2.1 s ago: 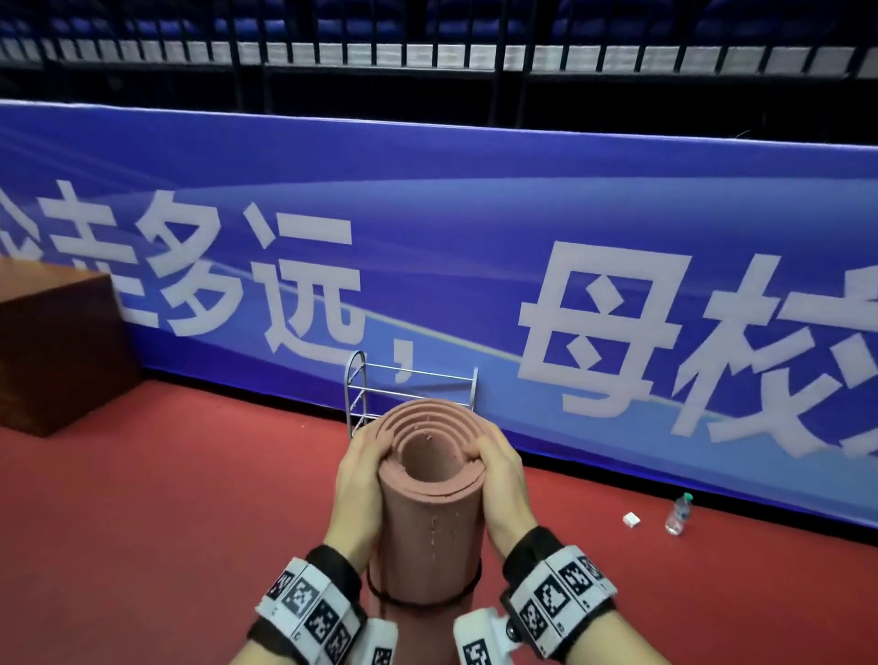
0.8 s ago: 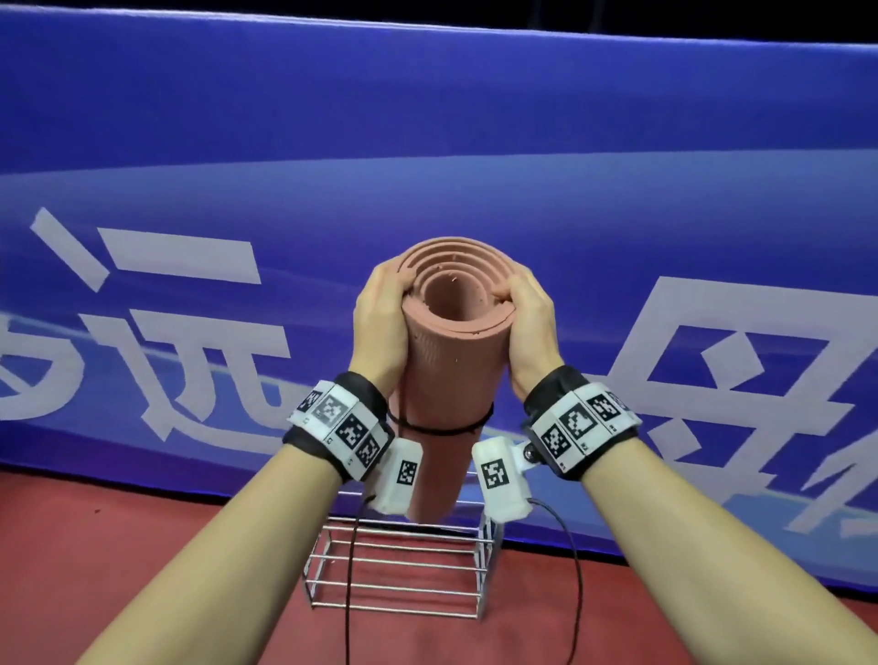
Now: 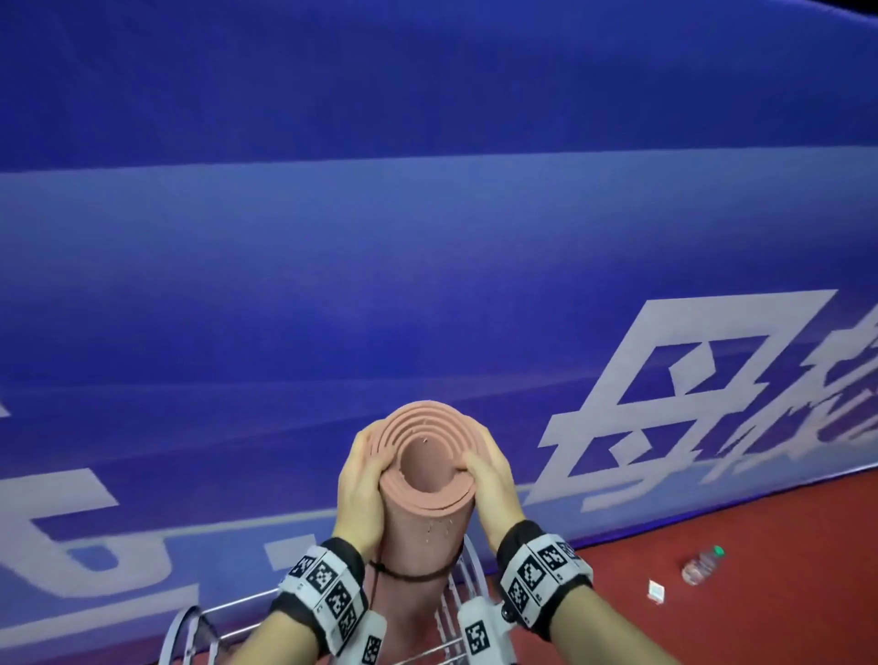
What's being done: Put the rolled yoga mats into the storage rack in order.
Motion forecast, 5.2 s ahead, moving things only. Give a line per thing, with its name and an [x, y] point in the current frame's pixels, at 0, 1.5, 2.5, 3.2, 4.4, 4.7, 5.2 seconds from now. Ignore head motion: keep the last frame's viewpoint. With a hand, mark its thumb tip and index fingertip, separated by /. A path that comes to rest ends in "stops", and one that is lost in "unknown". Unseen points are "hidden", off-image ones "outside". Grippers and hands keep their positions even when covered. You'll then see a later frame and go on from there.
salmon-pink rolled yoga mat: [418, 528] [431, 581] [432, 583] [461, 568] hidden hidden hidden
left hand: [393, 451]/[397, 427] [417, 591]/[402, 561] [416, 594]/[400, 562] [504, 445]/[508, 416] unknown
right hand: [451, 465]/[446, 422] [452, 574]/[448, 543] [450, 574]/[450, 533] [514, 442]/[511, 415] unknown

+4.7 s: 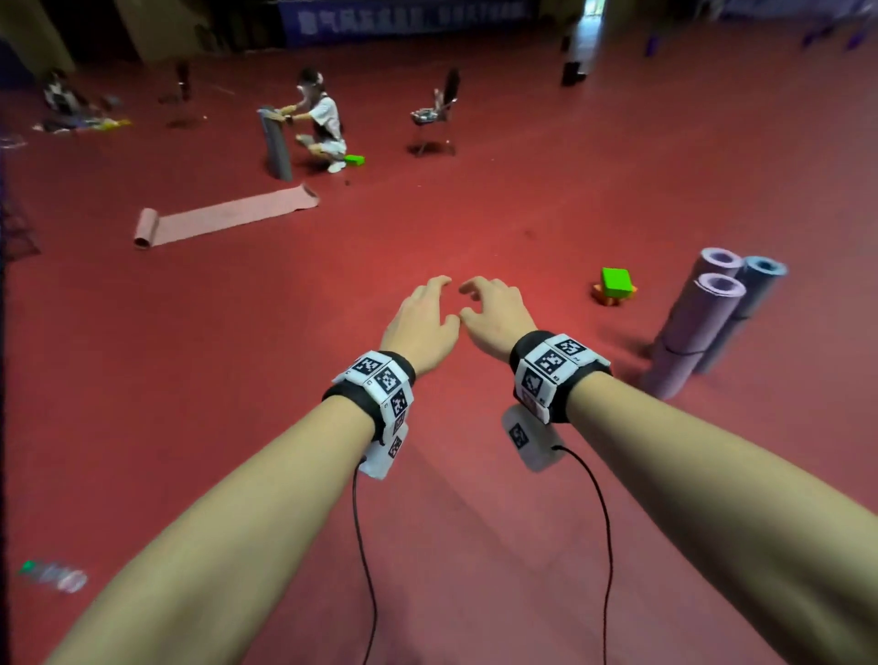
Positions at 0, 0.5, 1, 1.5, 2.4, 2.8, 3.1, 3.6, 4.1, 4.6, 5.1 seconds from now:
lilac rolled yoga mat: [693, 336] [693, 336] [693, 336] [693, 336] [693, 336] [693, 336] [693, 336] [693, 335] [714, 325] [788, 297] [873, 297]
left hand: [453, 314]/[452, 278] [620, 276]/[627, 252] [648, 231]/[659, 214] [703, 216]/[711, 204] [744, 197]/[751, 192] [740, 219]/[745, 214] [724, 245]/[727, 242] [718, 283]/[691, 282] [740, 269]/[728, 274] [799, 238]/[807, 235] outside
right hand: [474, 309]/[467, 291] [633, 281]/[631, 270] [658, 226]/[661, 227] [722, 214]/[724, 212] [761, 193]/[764, 194] [757, 216]/[759, 220] [748, 249]/[756, 253] [728, 288]/[750, 296] [759, 277]/[761, 283] [830, 225]/[829, 241] outside

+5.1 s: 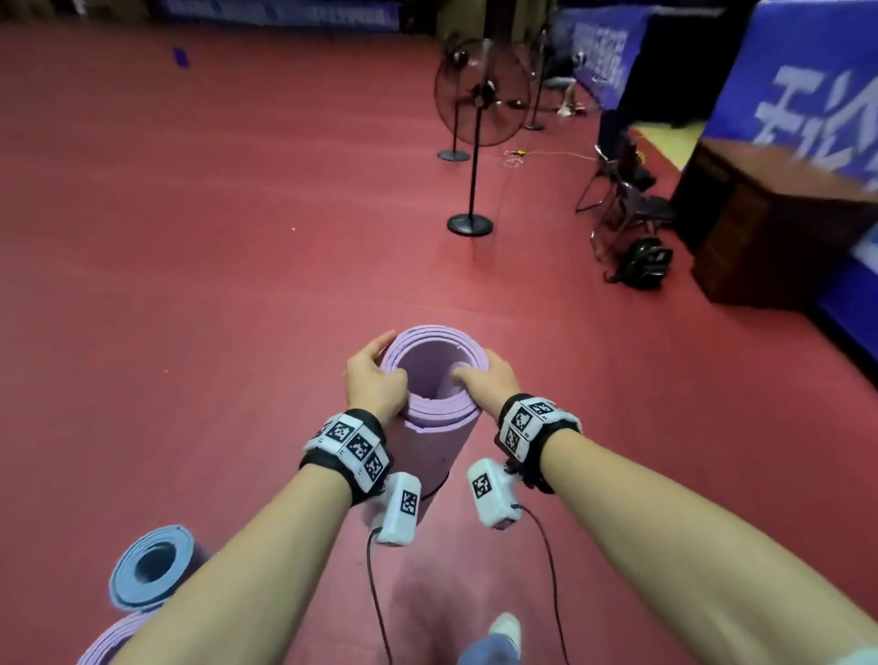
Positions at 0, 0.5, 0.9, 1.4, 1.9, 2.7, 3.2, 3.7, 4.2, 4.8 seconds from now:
lilac rolled yoga mat: [428, 425] [604, 428] [835, 471] outside outside outside outside outside outside outside
left hand: [396, 380]/[402, 336] [628, 359]/[634, 314] outside outside outside outside outside outside outside outside
right hand: [459, 376]/[461, 369] [701, 379]/[696, 363] outside outside outside outside outside outside outside outside

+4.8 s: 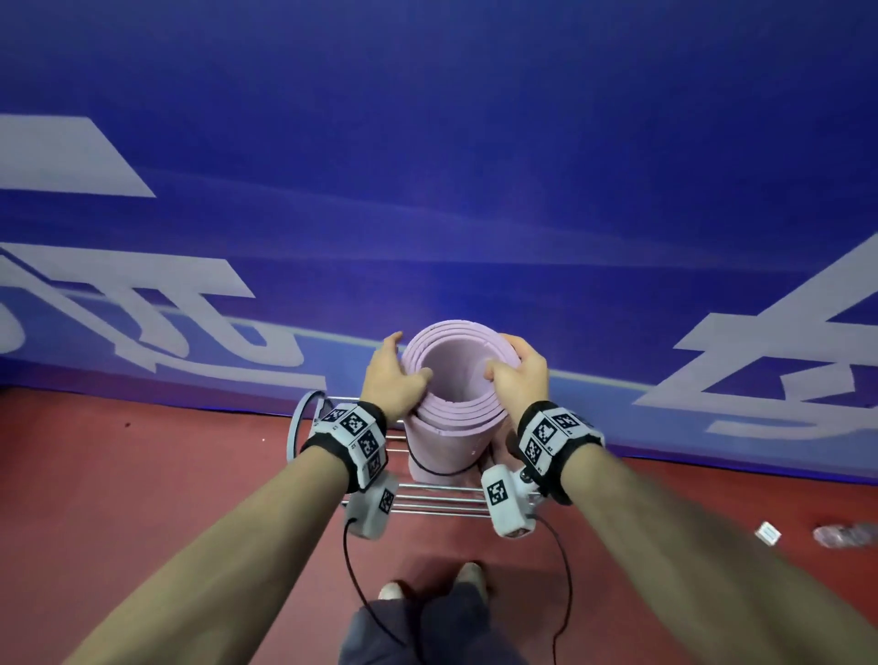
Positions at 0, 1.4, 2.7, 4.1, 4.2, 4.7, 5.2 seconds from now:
lilac rolled yoga mat: [451, 404] [450, 431] [457, 427] hidden hidden hidden hidden
left hand: [427, 374]/[403, 340] [431, 441]/[424, 425] [484, 365]/[474, 340] outside outside unknown
right hand: [489, 374]/[486, 344] [474, 429]/[481, 401] [516, 371]/[530, 363] outside unknown

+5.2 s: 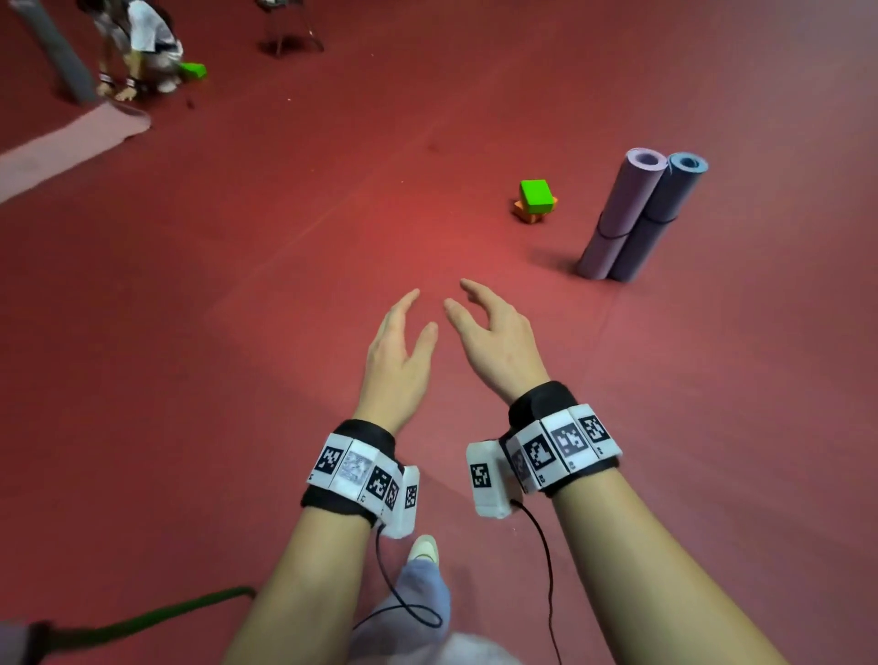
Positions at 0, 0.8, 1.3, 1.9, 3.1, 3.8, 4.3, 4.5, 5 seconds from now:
lilac rolled yoga mat: [621, 215] [621, 215] [621, 215] [621, 215] [621, 215] [618, 215] [604, 232] [608, 226] [658, 211]
left hand: [431, 319]/[418, 283] [560, 170]/[558, 149] [627, 98]/[624, 81] [633, 56]/[629, 48] [677, 79]/[672, 68] [649, 151]/[636, 139] [632, 163]/[634, 164] [636, 154]/[638, 156] [688, 117]/[697, 122]
right hand: [449, 295]/[460, 273] [578, 160]/[589, 157] [645, 100]/[651, 101] [653, 45]/[660, 51] [706, 70]/[710, 79] [661, 144]/[655, 168] [647, 173]/[652, 178] [652, 164]/[654, 171] [701, 135]/[704, 145]

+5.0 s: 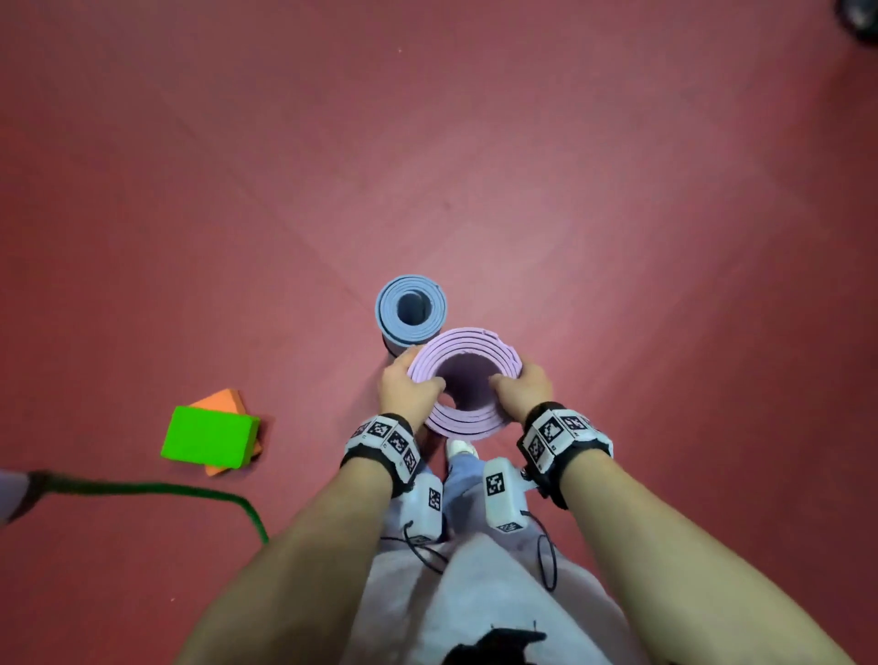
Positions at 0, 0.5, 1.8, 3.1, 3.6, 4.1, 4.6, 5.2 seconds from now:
lilac rolled yoga mat: [462, 384] [579, 334] outside outside outside outside outside outside
left hand: [443, 384]/[443, 352] [583, 342]/[596, 272] outside outside outside outside outside unknown
right hand: [493, 379]/[498, 366] [662, 361]/[675, 336] outside outside outside outside unknown

